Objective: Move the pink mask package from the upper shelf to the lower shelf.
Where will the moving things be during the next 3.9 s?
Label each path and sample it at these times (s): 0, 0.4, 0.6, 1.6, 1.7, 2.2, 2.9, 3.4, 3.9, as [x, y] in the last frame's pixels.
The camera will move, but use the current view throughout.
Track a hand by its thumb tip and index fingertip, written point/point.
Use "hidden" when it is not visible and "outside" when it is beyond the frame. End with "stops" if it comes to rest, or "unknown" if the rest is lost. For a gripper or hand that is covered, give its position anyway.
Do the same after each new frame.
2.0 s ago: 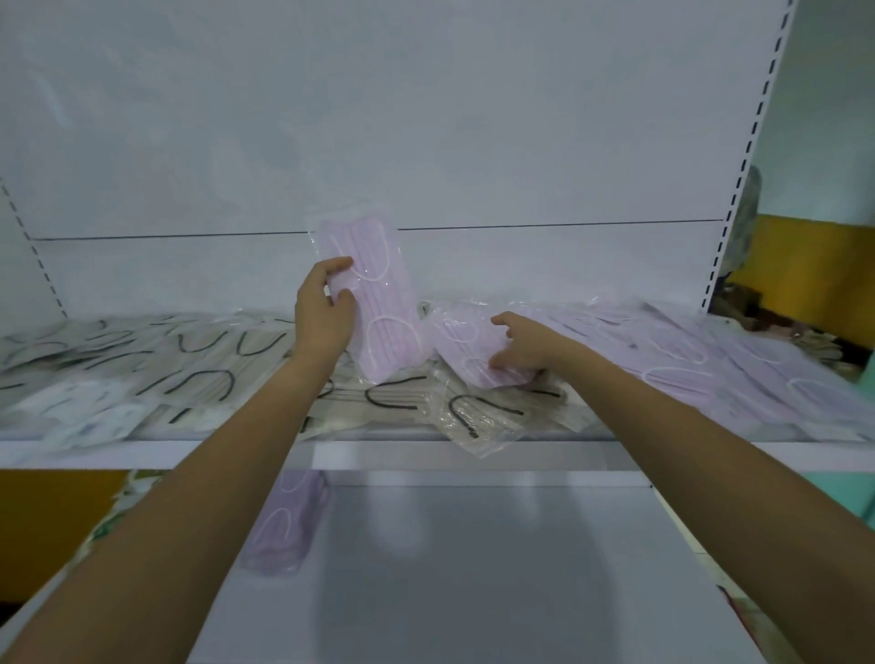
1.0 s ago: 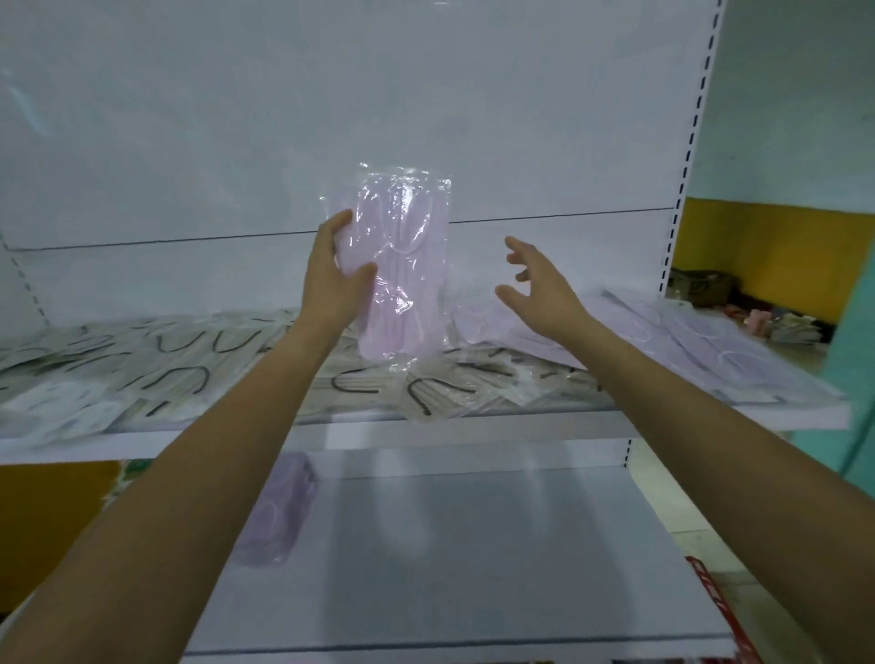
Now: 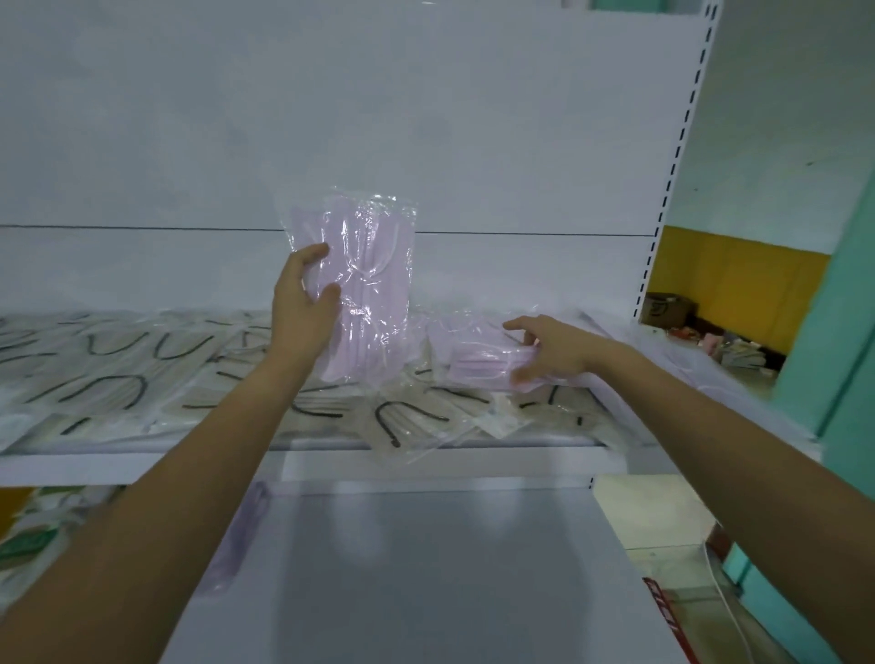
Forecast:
stack of pink mask packages: [358, 288] [385, 293] [387, 292] [450, 299] [462, 292] [578, 289] [545, 295] [515, 302] [533, 289]
left hand: [330, 286]/[326, 247] [355, 291]/[358, 255] [359, 288]/[362, 250] [434, 293]/[429, 260] [446, 290]/[442, 255] [563, 279]/[567, 243] [521, 292]/[507, 242] [488, 299]/[485, 265] [523, 292]/[504, 241]
right hand: [509, 380]/[503, 323] [543, 337]/[541, 302] [560, 302]/[563, 267] [652, 315]/[656, 274] [701, 345]/[694, 301] [745, 367]/[751, 317] [639, 360]/[663, 314] [659, 343]/[665, 286] [565, 307]/[604, 259]

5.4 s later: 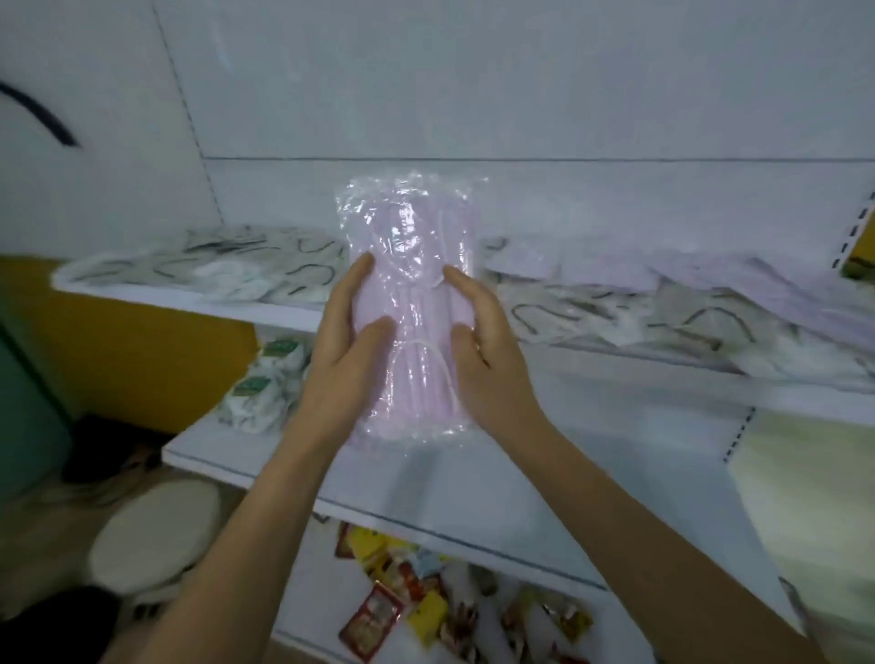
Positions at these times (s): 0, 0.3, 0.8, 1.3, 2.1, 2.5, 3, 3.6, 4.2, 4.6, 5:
stack of pink mask packages: [412, 308] [275, 539] [335, 495] [353, 393] [365, 399] [365, 399] [365, 399] [365, 399] hidden hidden hidden
stack of pink mask packages: hidden hidden hidden hidden hidden hidden hidden [521, 262] [521, 262] [523, 260] [517, 237]
left hand: [386, 317]/[375, 251] [252, 554]/[244, 501] [296, 531]/[301, 496] [321, 414]/[330, 395] [305, 421]/[310, 406] [224, 578]/[237, 552] [288, 560]/[308, 527] [386, 280]/[407, 249] [500, 212]/[511, 190] [519, 258]/[507, 239] [495, 230]/[508, 212]
right hand: [462, 329]/[443, 269] [286, 570]/[292, 522] [344, 531]/[353, 494] [355, 406]/[366, 387] [347, 445]/[366, 426] [253, 613]/[279, 583] [318, 651]/[337, 613] [422, 367]/[415, 335] [562, 230]/[572, 218] [530, 267]/[551, 238] [593, 255]/[612, 243]

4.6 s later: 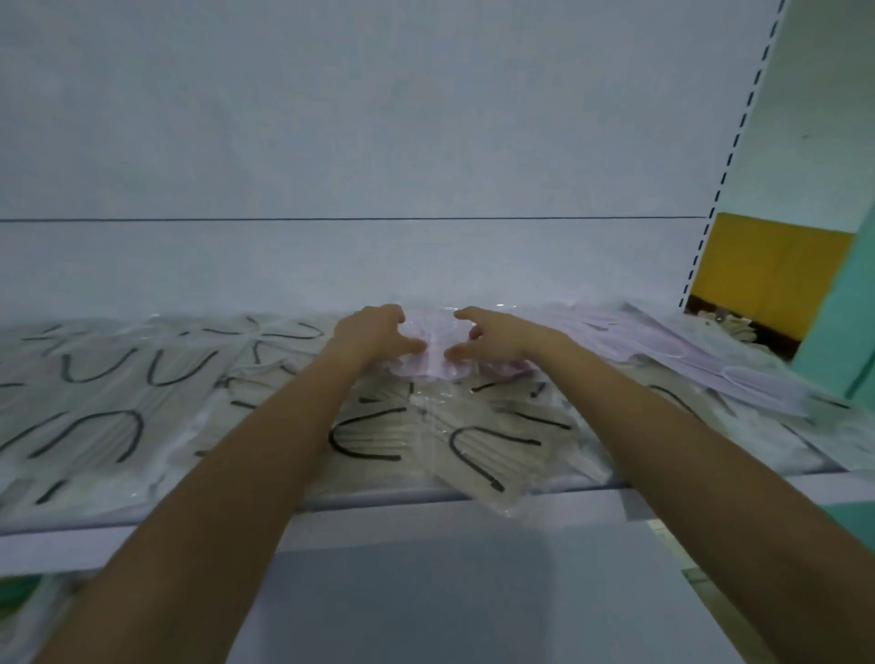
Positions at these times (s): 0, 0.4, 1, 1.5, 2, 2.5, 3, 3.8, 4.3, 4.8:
stack of pink mask packages: [431, 342] [418, 315] [409, 300] [457, 241] [496, 254] [513, 303] [506, 300] [460, 275] [483, 274] [534, 284]
left hand: [424, 339]/[402, 313] [388, 307]/[400, 283] [377, 296]/[380, 268] [417, 215]/[397, 191] [458, 249]/[465, 216] [474, 294]/[482, 270] [469, 294]/[475, 272] [433, 276]/[427, 248] [454, 272]/[452, 244] [503, 276]/[501, 246]
right hand: [443, 352]/[455, 309] [508, 326]/[520, 308] [496, 338]/[497, 297] [512, 253]/[511, 212] [561, 309]/[557, 286] [590, 331]/[596, 310] [579, 321]/[592, 303] [582, 289]/[592, 264] [681, 343]/[668, 311] [663, 364]/[641, 328]

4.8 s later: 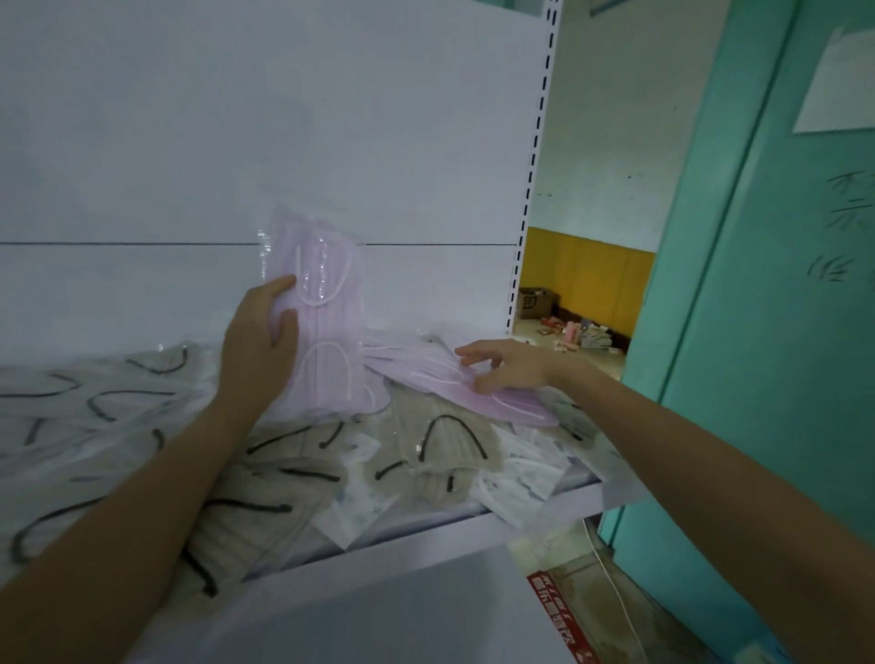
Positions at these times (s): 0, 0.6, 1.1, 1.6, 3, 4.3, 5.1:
stack of pink mask packages: [317, 318] [305, 319] [302, 313] [315, 310] [299, 306] [228, 292] [234, 292]
left hand: [286, 309]/[285, 276] [282, 317]/[272, 276] [290, 301]/[270, 265] [282, 314]/[271, 262] [274, 298]/[228, 261] [206, 306]/[196, 261] [227, 287]/[214, 259]
right hand: [469, 389]/[454, 353] [454, 354]/[482, 325] [461, 288]/[455, 249] [451, 354]/[450, 314] [339, 284]/[337, 246] [412, 293]/[400, 261] [355, 246]/[361, 208]

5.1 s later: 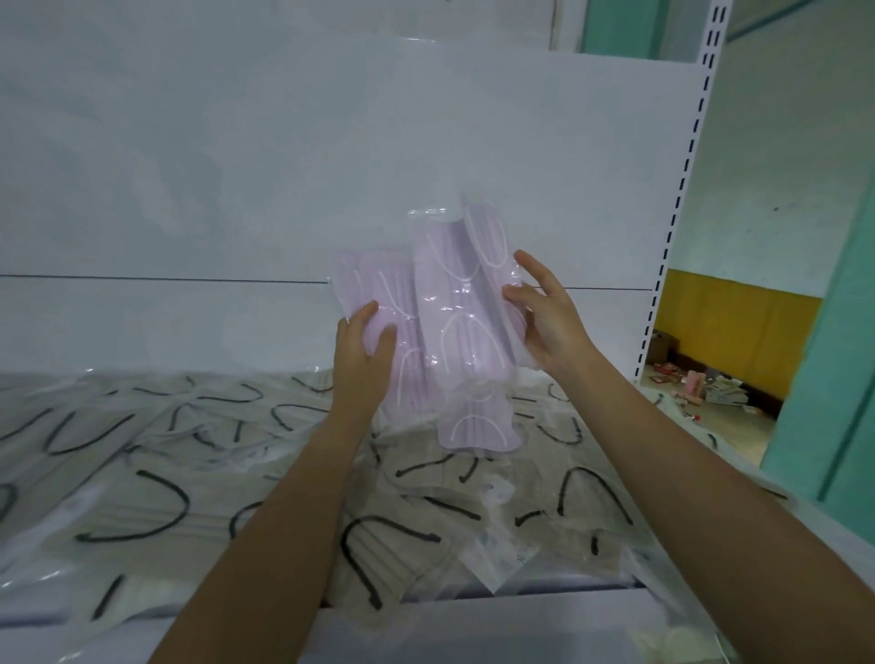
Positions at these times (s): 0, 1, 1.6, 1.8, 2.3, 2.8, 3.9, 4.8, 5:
stack of pink mask packages: [390, 329] [373, 329] [436, 325] [454, 307] [459, 334] [463, 344] hidden outside outside
left hand: [386, 324]/[377, 299] [357, 332]/[338, 288] [425, 323]/[398, 268] [433, 307]/[385, 239] [440, 336]/[406, 275] [452, 348]/[417, 290] outside outside outside
right hand: [500, 292]/[508, 257] [506, 366]/[508, 325] [471, 297]/[504, 255] [473, 300]/[486, 272] [490, 321]/[513, 281] [494, 336]/[497, 295] outside outside outside

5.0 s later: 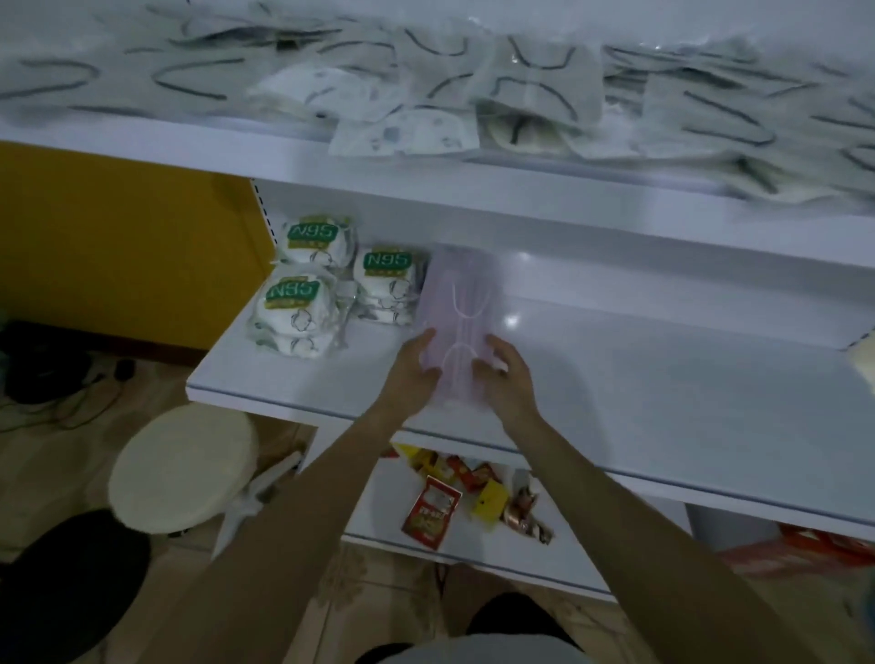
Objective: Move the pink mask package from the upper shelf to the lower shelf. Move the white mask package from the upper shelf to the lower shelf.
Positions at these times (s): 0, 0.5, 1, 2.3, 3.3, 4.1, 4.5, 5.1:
stack of pink mask packages: [457, 335] [454, 296] [451, 294] [429, 301] stops
white mask package with black loops: [123, 79] [123, 79] [123, 79] [123, 79] [65, 32] outside outside outside
white mask package with black loops: hidden hidden hidden hidden hidden [177, 10] outside outside
left hand: [432, 371]/[430, 332] [430, 319]/[429, 289] [434, 307]/[425, 289] [148, 240]/[154, 174] [120, 60]/outside outside outside outside
right hand: [477, 361]/[483, 339] [459, 321]/[470, 298] [463, 312]/[471, 288] [240, 312]/[214, 252] outside outside outside outside

